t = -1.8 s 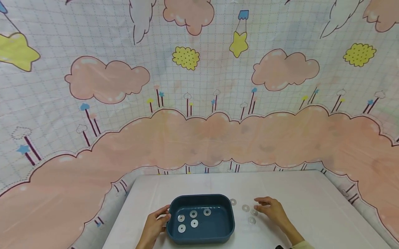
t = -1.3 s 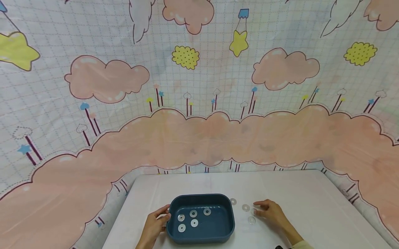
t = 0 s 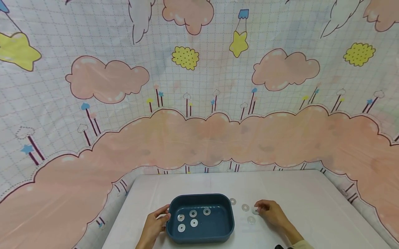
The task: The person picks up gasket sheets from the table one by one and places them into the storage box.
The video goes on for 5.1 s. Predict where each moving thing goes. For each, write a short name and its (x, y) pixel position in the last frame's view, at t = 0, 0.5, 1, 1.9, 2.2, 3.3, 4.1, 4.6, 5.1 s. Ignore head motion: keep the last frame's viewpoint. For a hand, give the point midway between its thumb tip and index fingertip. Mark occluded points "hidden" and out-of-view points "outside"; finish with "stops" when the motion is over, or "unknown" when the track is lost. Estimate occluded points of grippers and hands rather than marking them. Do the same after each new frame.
silver metal washer: (256, 210) (253, 210) (249, 205) (239, 195) (234, 194) (215, 201) (205, 210) (200, 219) (201, 223)
right hand: (252, 209) (249, 207) (245, 202) (236, 192) (232, 191) (212, 198) (201, 206) (197, 215) (198, 220)

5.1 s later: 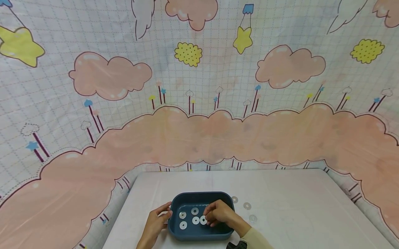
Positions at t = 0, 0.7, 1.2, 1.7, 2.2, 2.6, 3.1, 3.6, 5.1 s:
right hand: (201, 217) (203, 212) (209, 203) (220, 195) (233, 189) (240, 190) (244, 192) (245, 196) (243, 203)

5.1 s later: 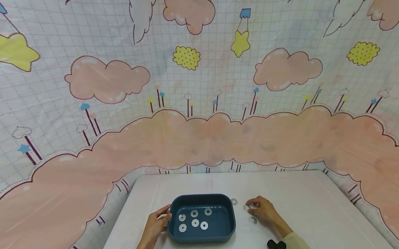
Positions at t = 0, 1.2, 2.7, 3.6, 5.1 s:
silver metal washer: (247, 207) (250, 208) (237, 204) (222, 205) (202, 221)
right hand: (243, 208) (246, 205) (233, 200) (219, 201) (199, 218)

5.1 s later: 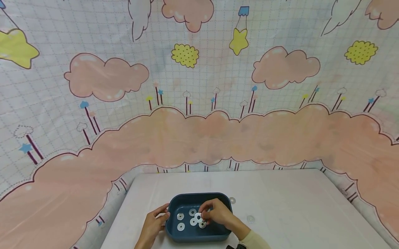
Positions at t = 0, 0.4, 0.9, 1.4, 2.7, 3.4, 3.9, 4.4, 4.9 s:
silver metal washer: (199, 217) (195, 221) (194, 226) (194, 230) stops
right hand: (196, 214) (193, 219) (192, 223) (193, 227) (202, 210) (214, 200) (225, 197) (236, 195) (245, 197)

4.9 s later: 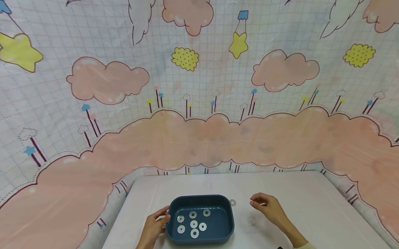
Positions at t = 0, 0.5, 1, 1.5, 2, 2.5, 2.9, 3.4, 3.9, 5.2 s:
silver metal washer: (252, 221) (252, 221) (252, 221) (252, 221) (252, 221) (253, 223) (253, 223) (254, 214) (251, 209) (230, 202)
right hand: (246, 201) (248, 207) (247, 215) (247, 219) (247, 222) (248, 223) (250, 221) (249, 211) (246, 206) (226, 199)

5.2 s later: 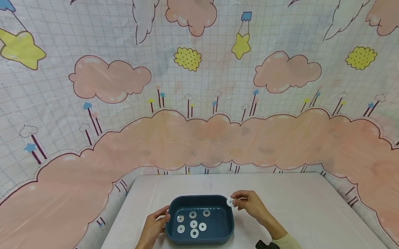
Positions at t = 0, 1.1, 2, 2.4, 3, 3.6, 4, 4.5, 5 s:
silver metal washer: (231, 202) (217, 210) (218, 210) (211, 224) stops
right hand: (227, 199) (214, 208) (213, 209) (215, 206) (227, 200) (236, 193) (236, 192) (235, 192) (231, 195)

